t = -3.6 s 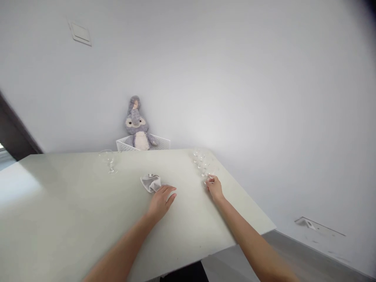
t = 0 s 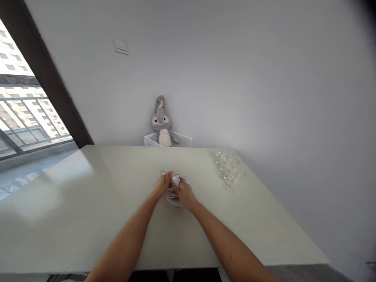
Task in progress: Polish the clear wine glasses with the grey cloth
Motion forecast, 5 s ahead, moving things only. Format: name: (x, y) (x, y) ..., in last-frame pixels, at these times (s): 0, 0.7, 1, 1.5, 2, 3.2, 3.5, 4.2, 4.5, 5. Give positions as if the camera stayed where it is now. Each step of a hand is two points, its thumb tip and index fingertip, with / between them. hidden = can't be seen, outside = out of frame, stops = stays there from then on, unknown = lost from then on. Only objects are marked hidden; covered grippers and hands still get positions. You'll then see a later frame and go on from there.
grey cloth: (175, 190) (176, 193) (175, 192) (183, 191) (190, 183) (184, 171) (185, 174) (171, 199) (178, 188) (184, 179)
clear wine glass: (173, 179) (174, 174) (174, 175) (180, 176) (183, 179) (180, 168) (182, 170) (169, 176) (171, 176) (170, 171)
left hand: (172, 171)/(176, 173) (176, 174)/(177, 167) (175, 173)/(179, 168) (173, 175)/(176, 169) (177, 183)/(179, 180) (179, 178)/(180, 171) (183, 185)/(184, 173) (160, 173)/(173, 168) (172, 171)/(174, 169) (167, 168)/(169, 164)
right hand: (173, 185)/(173, 183) (181, 177)/(176, 177) (180, 178)/(177, 178) (181, 178)/(181, 178) (190, 184)/(187, 183) (184, 176)/(180, 172) (183, 177)/(181, 175) (177, 189)/(174, 192) (180, 189)/(178, 187) (188, 176)/(187, 177)

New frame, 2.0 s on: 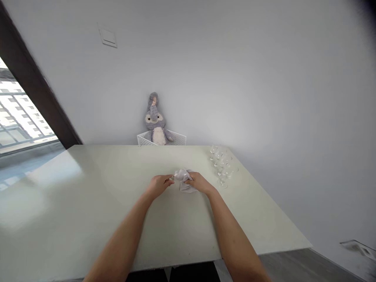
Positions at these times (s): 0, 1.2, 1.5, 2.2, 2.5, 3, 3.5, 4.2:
grey cloth: (186, 181) (179, 169) (180, 172) (167, 198) (173, 186) (180, 177) (165, 197) (184, 214)
clear wine glass: (178, 177) (175, 167) (177, 168) (164, 175) (166, 174) (165, 170) (158, 169) (187, 167)
left hand: (173, 181)/(174, 178) (174, 177)/(175, 169) (178, 183)/(179, 171) (155, 172)/(168, 167) (167, 170)/(169, 167) (161, 166)/(164, 162) (167, 171)/(155, 161) (181, 184)/(172, 166)
right hand: (185, 182)/(182, 181) (179, 174)/(175, 170) (178, 175)/(177, 173) (172, 188)/(170, 190) (175, 188)/(173, 186) (183, 174)/(182, 174) (167, 186)/(167, 195) (183, 173)/(183, 174)

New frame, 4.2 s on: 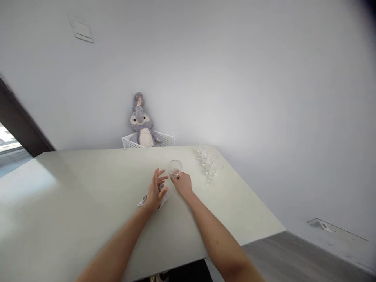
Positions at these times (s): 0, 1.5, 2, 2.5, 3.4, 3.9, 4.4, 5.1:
clear wine glass: (211, 174) (211, 174) (211, 174) (211, 174) (211, 174) (213, 178) (199, 171) (168, 172)
clear wine glass: (175, 169) (218, 188) (218, 187) (217, 188) (149, 175) (134, 178) (80, 191) (78, 192)
right hand: (171, 175)/(171, 176) (213, 189)/(212, 193) (214, 191)/(212, 192) (214, 191)/(213, 193) (167, 193)/(164, 186) (215, 183)/(217, 180) (192, 180)/(193, 176) (209, 178)/(211, 173)

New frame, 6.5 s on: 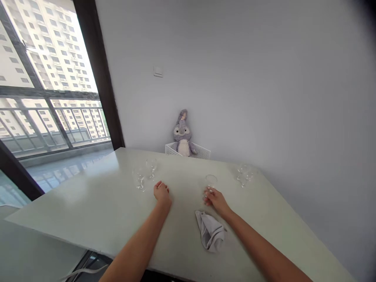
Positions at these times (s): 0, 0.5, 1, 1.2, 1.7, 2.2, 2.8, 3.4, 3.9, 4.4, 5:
clear wine glass: (210, 185) (180, 178) (170, 165) (166, 162) (157, 162) stops
clear wine glass: (244, 178) (244, 178) (244, 178) (244, 178) (244, 178) (227, 179) (192, 174) (167, 165) stops
clear wine glass: (241, 172) (241, 172) (241, 172) (241, 172) (241, 172) (241, 172) (242, 173) (222, 180) (182, 175) (166, 170) (163, 168)
left hand: (163, 183)/(160, 181) (183, 189)/(176, 182) (175, 170)/(174, 170) (167, 163)/(168, 164) unknown
right hand: (205, 193)/(205, 189) (231, 199)/(229, 199) (256, 205)/(254, 205) (255, 207)/(254, 206) (249, 189)/(253, 185) (224, 184)/(224, 179) (239, 176)/(245, 171) (218, 183)/(218, 181) (188, 187)/(186, 177) (209, 203)/(206, 196) (213, 206)/(210, 200)

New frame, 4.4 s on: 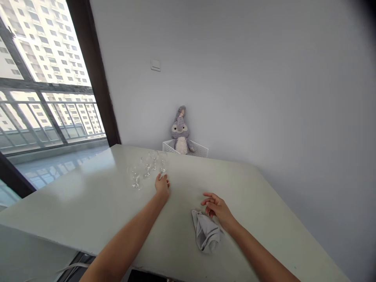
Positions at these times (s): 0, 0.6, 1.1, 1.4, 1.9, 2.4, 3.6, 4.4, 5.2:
grey cloth: (206, 231) (206, 231) (206, 231) (206, 231) (210, 212) (232, 185) (243, 207) (191, 181) (255, 201)
clear wine glass: (135, 177) (135, 177) (133, 175) (150, 179) (187, 180) (171, 174) (171, 173) (170, 173) (174, 173)
left hand: (167, 175)/(160, 173) (167, 171)/(159, 169) (142, 177)/(131, 173) (157, 184)/(150, 178) (191, 183)/(186, 177) (178, 176)/(172, 172) (178, 176)/(173, 173) (177, 175)/(172, 172) (180, 176)/(175, 172)
right hand: (206, 202)/(203, 195) (210, 205)/(207, 199) (211, 206)/(208, 203) (219, 203)/(216, 200) (214, 214)/(209, 203) (246, 185)/(243, 180) (251, 206)/(247, 198) (183, 182)/(184, 175) (253, 202)/(246, 193)

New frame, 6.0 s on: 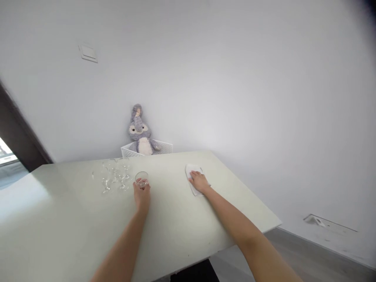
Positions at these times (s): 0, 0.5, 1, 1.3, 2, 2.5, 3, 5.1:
grey cloth: (195, 178) (189, 176) (160, 201) (167, 196) (188, 202) (187, 203) (189, 206) (169, 188)
clear wine glass: (142, 180) (154, 181) (154, 185) (158, 185) (175, 202) (180, 196) (180, 199) (175, 179)
left hand: (148, 183)/(142, 179) (155, 184)/(147, 177) (156, 186)/(153, 178) (163, 188)/(162, 178) (176, 198)/(180, 205) (180, 202)/(179, 189) (180, 199)/(183, 192) (174, 195)/(175, 190)
right hand: (189, 180)/(188, 175) (196, 167)/(191, 169) (160, 195)/(158, 184) (167, 189)/(163, 193) (189, 205)/(191, 204) (186, 206)/(189, 210) (189, 194)/(185, 197) (169, 181)/(169, 181)

